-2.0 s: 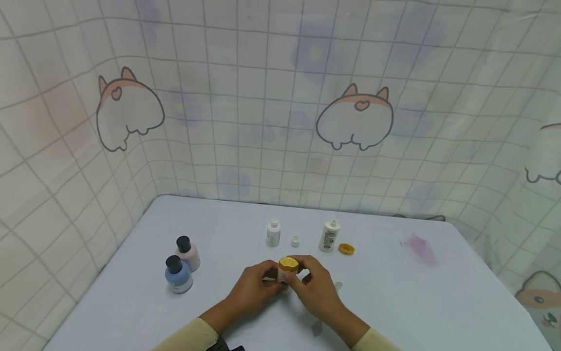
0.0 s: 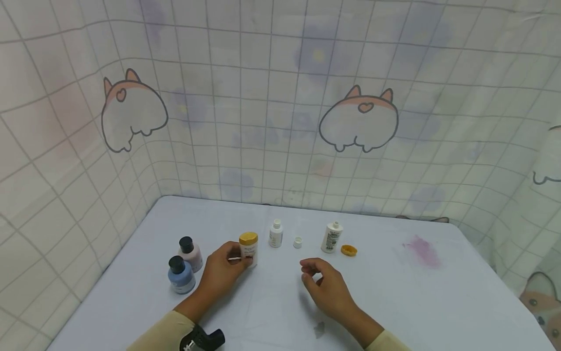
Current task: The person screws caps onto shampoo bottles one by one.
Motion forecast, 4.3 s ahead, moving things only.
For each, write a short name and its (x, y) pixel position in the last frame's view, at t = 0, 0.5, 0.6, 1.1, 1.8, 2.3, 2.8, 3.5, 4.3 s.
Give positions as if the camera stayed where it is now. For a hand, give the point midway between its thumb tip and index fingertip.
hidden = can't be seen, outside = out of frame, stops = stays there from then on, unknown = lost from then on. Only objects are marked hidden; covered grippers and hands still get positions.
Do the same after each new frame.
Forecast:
white shampoo bottle with yellow cap: (249, 250) (243, 244) (242, 243) (237, 242) stops
left hand: (249, 251) (244, 247) (242, 246) (239, 244) (237, 244) (233, 249) (245, 256) (269, 251) (275, 241)

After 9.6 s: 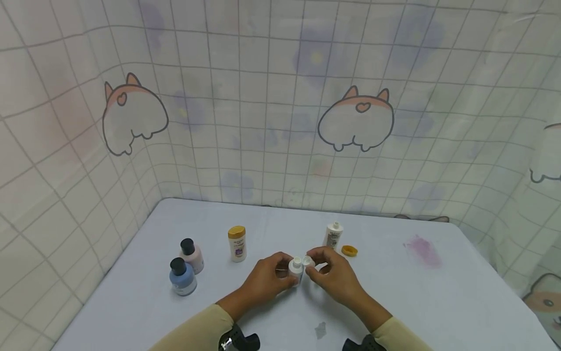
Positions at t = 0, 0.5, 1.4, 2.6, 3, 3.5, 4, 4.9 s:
right hand: (306, 259) (305, 258) (301, 255) (294, 256) stops

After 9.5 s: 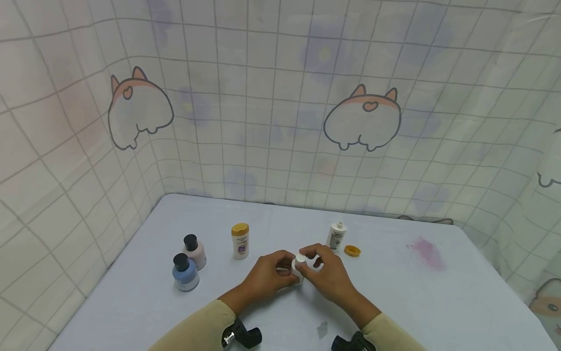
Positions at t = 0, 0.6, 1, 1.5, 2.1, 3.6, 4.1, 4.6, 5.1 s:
small white bottle: (297, 270) (297, 269) (297, 270) (298, 270) (298, 270) (293, 265) (283, 255) (278, 248) (276, 246)
small white cap: (301, 258) (301, 259) (300, 258) (300, 258) (301, 259) (295, 254) (285, 244) (279, 237) (277, 234)
left hand: (297, 266) (297, 266) (297, 266) (297, 267) (297, 265) (292, 261) (283, 252) (277, 244) (275, 241)
right hand: (297, 256) (296, 253) (297, 256) (297, 257) (295, 253) (303, 256) (310, 258) (317, 258) (325, 258)

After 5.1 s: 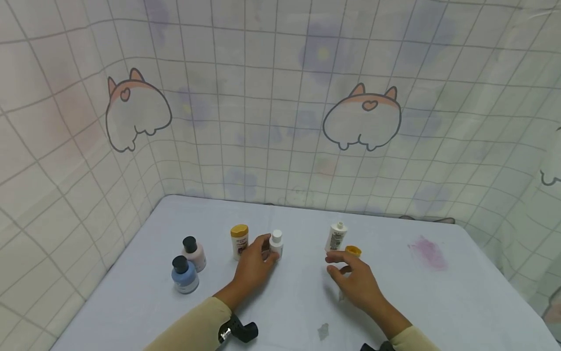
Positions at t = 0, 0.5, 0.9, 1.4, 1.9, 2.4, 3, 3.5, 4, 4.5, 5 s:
white shampoo bottle with dark label: (336, 237) (336, 237) (336, 237) (336, 237) (336, 237) (336, 237) (336, 237) (336, 237) (336, 237) (335, 240) (335, 249)
left hand: (275, 242) (276, 258) (299, 271) (312, 259) (317, 249) (322, 243) (328, 236) (331, 235) (331, 237) (331, 239) (331, 248)
right hand: (325, 259) (332, 258) (341, 255) (349, 251) (352, 247) (351, 244) (353, 246) (351, 246) (350, 247) (351, 248) (349, 253)

